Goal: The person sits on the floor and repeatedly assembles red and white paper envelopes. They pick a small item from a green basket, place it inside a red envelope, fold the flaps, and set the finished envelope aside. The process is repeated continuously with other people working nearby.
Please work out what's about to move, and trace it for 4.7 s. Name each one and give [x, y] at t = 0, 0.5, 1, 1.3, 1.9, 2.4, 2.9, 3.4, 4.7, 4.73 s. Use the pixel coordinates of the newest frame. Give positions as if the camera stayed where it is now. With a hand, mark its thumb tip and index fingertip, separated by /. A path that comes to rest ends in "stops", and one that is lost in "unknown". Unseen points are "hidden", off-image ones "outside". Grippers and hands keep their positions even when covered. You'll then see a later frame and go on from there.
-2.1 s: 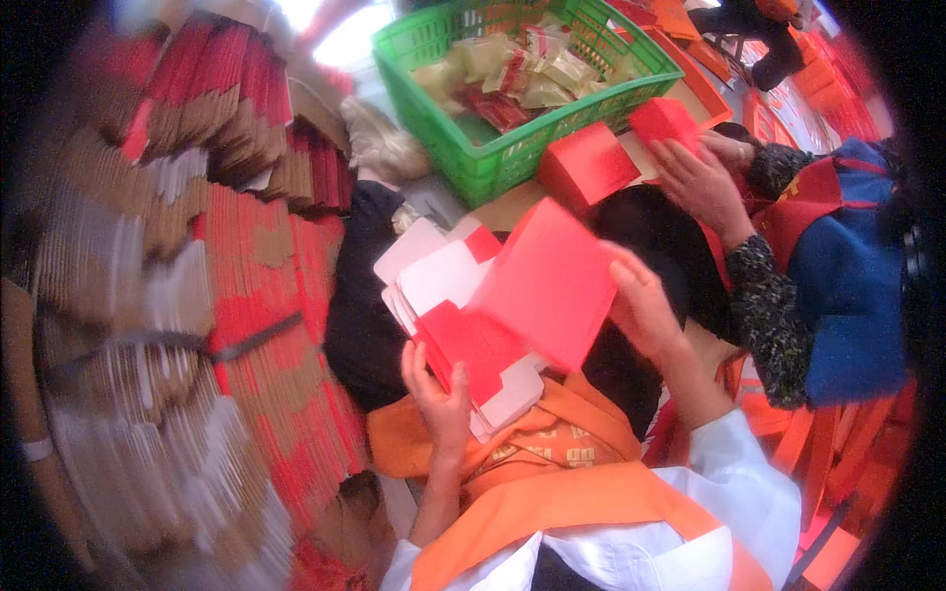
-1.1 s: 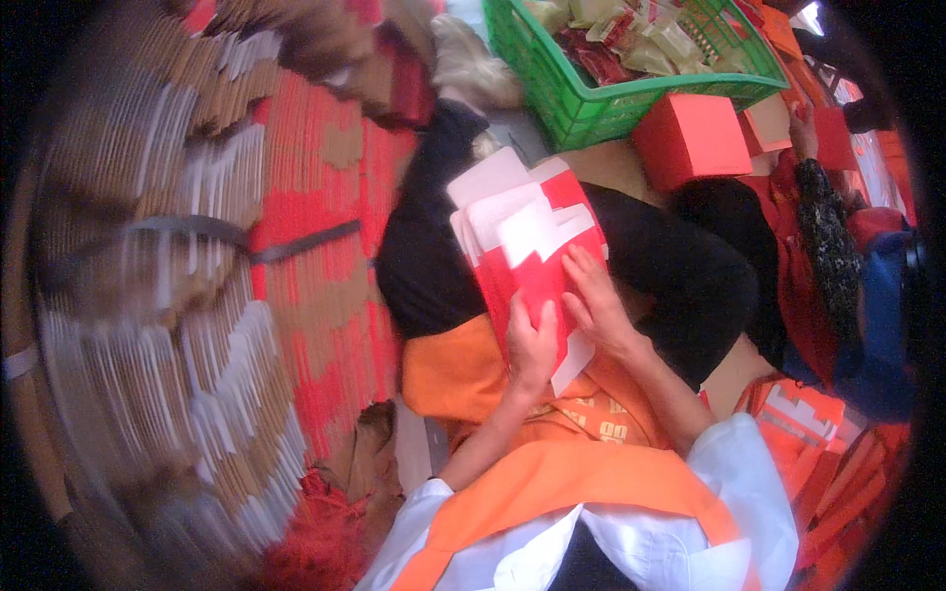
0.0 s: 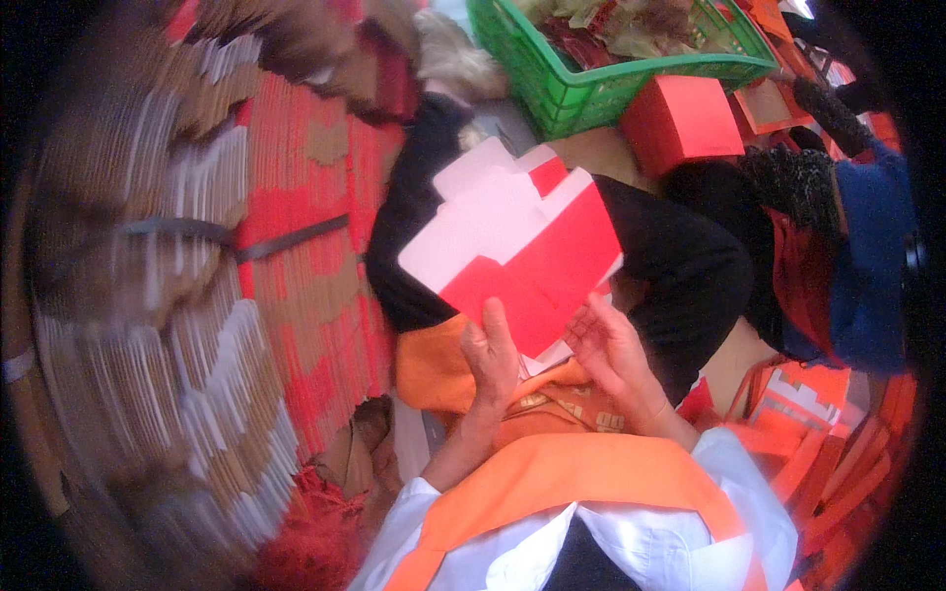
red paper box: [520, 266] [544, 290] [530, 308] [546, 370] [559, 379] [564, 381] [559, 373] [459, 224] [458, 203] [447, 212]
red snack packet: hidden hidden hidden hidden hidden hidden hidden hidden outside [590, 1]
left hand: [491, 303]/[502, 301] [556, 316]/[537, 293] [531, 361]/[496, 324] [526, 388]/[509, 342] [541, 370]/[526, 354] [533, 367]/[533, 355] [546, 368]/[532, 345] [398, 275]/[397, 265] [413, 265]/[406, 251] [414, 264]/[405, 250]
right hand: [598, 301]/[579, 292] [547, 336]/[548, 321] [594, 316]/[608, 257] [579, 371]/[578, 359] [588, 362]/[589, 334] [592, 344]/[585, 346] [577, 347]/[577, 353] [546, 5]/[545, 3] outside outside/[650, 1]

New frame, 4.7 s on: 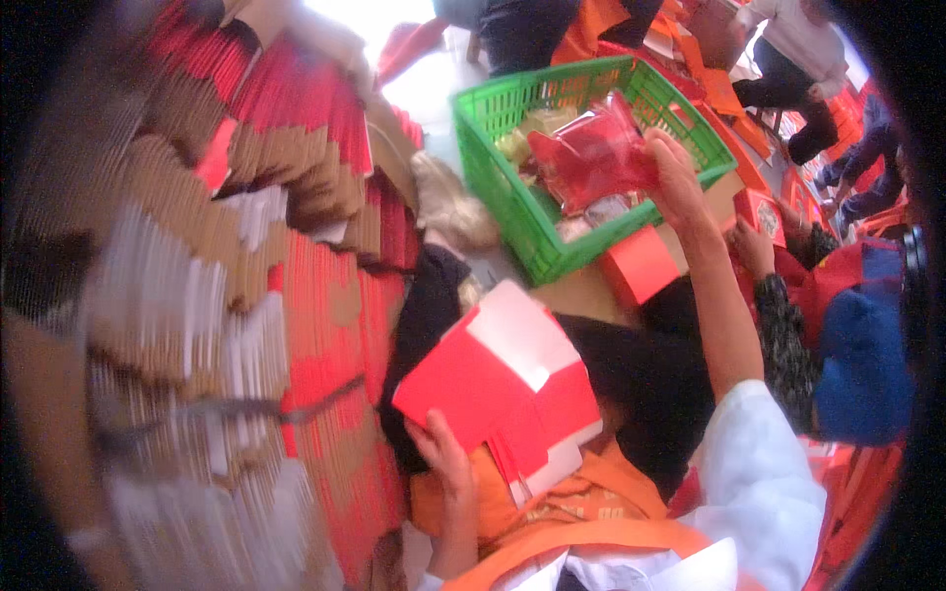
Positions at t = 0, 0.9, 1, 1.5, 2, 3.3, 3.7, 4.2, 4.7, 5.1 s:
red paper box: [476, 377] [527, 415] [536, 428] [570, 513] [565, 515] [570, 520] [583, 509] [673, 260] [670, 272] [670, 272]
red snack packet: [594, 157] [591, 369] [587, 392] [567, 491] hidden hidden hidden hidden hidden hidden
left hand: [439, 411]/[428, 395] [509, 440]/[474, 424] [526, 454]/[485, 436] [545, 513]/[541, 486] [544, 511]/[524, 492] [543, 509]/[541, 508] [534, 487]/[536, 481] [526, 435]/[490, 411] [539, 433]/[510, 409] [528, 442]/[499, 422]
right hand: [646, 145]/[646, 151] [574, 432]/[573, 386] [567, 441]/[566, 398] [591, 498]/[581, 492] [585, 498]/[592, 478] [591, 506]/[578, 495] [609, 477]/[596, 462] [712, 265]/[712, 249] [557, 404]/[553, 379] [541, 426]/[533, 398]

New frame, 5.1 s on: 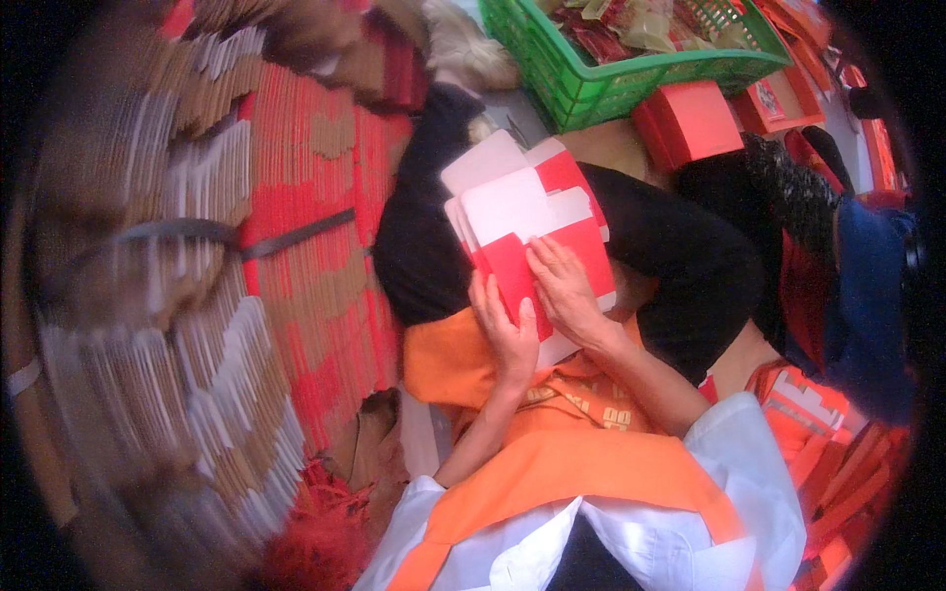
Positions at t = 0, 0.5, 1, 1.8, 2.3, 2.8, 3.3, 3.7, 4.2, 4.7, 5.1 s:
red paper box: [538, 254] [548, 269] [523, 246] [526, 274] [555, 364] [556, 378] [560, 379] [567, 375] [560, 367] [493, 250] [487, 241]
left hand: [526, 302]/[494, 274] [505, 276]/[512, 268] [474, 284]/[495, 281] [514, 305]/[510, 292] [535, 384]/[519, 340] [524, 365]/[505, 347] [529, 361]/[529, 341] [530, 358]/[531, 351] [550, 359]/[529, 312] [425, 278]/[406, 270] [421, 272]/[408, 262]
right hand: [543, 284]/[534, 250] [565, 285]/[551, 265] [614, 288]/[590, 275] [571, 361]/[555, 354] [580, 371]/[577, 345] [584, 348]/[597, 295] [586, 344]/[581, 336] [592, 330]/[584, 335] [566, 335]/[566, 329] [627, 3]/outside [628, 25]/[621, 6]

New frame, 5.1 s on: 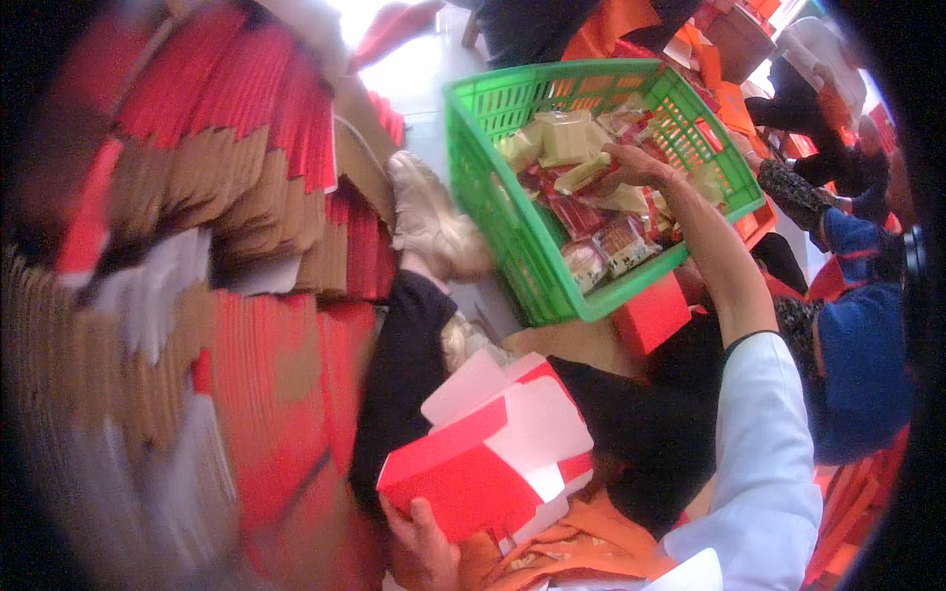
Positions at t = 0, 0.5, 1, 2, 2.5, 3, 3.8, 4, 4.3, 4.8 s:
red paper box: [473, 465] [475, 465] [483, 478] [557, 576] [558, 577] [559, 576] [564, 571] [588, 536] [658, 378] [644, 339]
red paper box: [536, 491] [536, 491] [536, 491] [536, 491] [536, 491] [536, 491] [536, 491] [536, 491] [536, 491] [513, 496]
gold snack packet: [618, 197] [595, 401] [526, 456] [560, 553] hidden hidden hidden hidden hidden hidden
left hand: [412, 503]/[390, 476] [433, 512]/[396, 487] [435, 525]/[419, 497] [530, 575]/[517, 558] [537, 570]/[527, 560] [531, 569]/[529, 561] [533, 564]/[536, 560] [529, 531]/[524, 516] [526, 479]/[472, 462] [477, 479]/[425, 473]
right hand: [605, 181]/[598, 155] [631, 413]/[624, 373] [604, 500]/[602, 458] [589, 551]/[592, 551] [583, 550]/[580, 539] [586, 546]/[571, 546] [591, 556]/[575, 546] [634, 497]/[617, 483] [719, 373]/[705, 346] [697, 333]/[682, 313]

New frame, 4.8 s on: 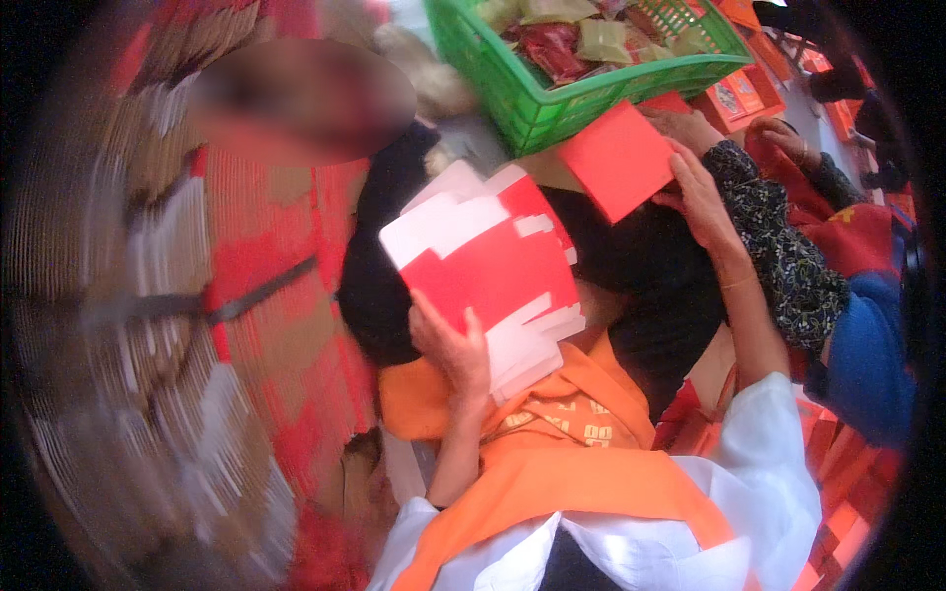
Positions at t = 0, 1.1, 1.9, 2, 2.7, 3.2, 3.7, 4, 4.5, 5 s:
red paper box: [621, 160] [595, 163] stops
red paper box: [485, 281] [477, 277] [518, 285] [517, 284] [532, 359] [545, 400] [550, 408] [551, 410] [550, 403] [453, 256]
left hand: [466, 312]/[407, 293] [427, 316]/[431, 300] [474, 329]/[476, 311] [499, 331]/[471, 312] [526, 410]/[498, 372] [521, 410]/[509, 387] [526, 393]/[513, 379] [517, 390]/[513, 377] [536, 395]/[516, 373] [389, 299]/[372, 286]
right hand: [675, 154]/[660, 143] [621, 163]/[614, 150] [571, 324]/[545, 304] [557, 343]/[539, 321] [576, 360]/[580, 297] [579, 379]/[584, 364] [572, 370]/[569, 357] [574, 366]/[567, 368] [562, 368]/[560, 372] [554, 22]/[549, 20]

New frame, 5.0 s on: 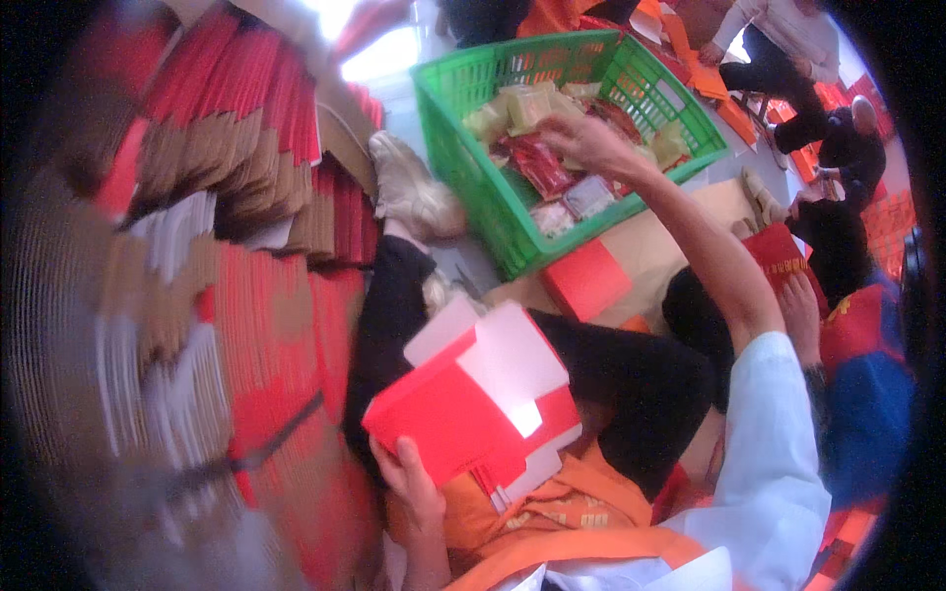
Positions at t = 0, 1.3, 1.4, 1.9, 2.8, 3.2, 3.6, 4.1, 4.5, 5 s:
red paper box: [458, 411] [477, 428] [498, 439] [505, 453] [554, 534] [555, 535] [555, 535] [559, 536] [561, 529] [615, 276]
clear and red snack packet: [588, 197] [582, 404] [586, 429] [521, 400] [544, 506] hidden hidden hidden hidden hidden
left hand: [395, 440]/[374, 419] [435, 454]/[410, 430] [453, 459]/[427, 430] [454, 481]/[448, 454] [520, 530]/[502, 513] [539, 528]/[524, 517] [528, 526]/[523, 513] [532, 527]/[530, 525] [526, 520]/[527, 516] [479, 460]/[455, 441]
right hand: [549, 139]/[543, 135] [636, 389]/[593, 373] [595, 412]/[556, 402] [551, 476]/[551, 435] [581, 498]/[592, 494] [581, 519]/[582, 493] [577, 502]/[565, 502] [580, 509]/[567, 511] [580, 514]/[568, 500] [658, 276]/[644, 267]

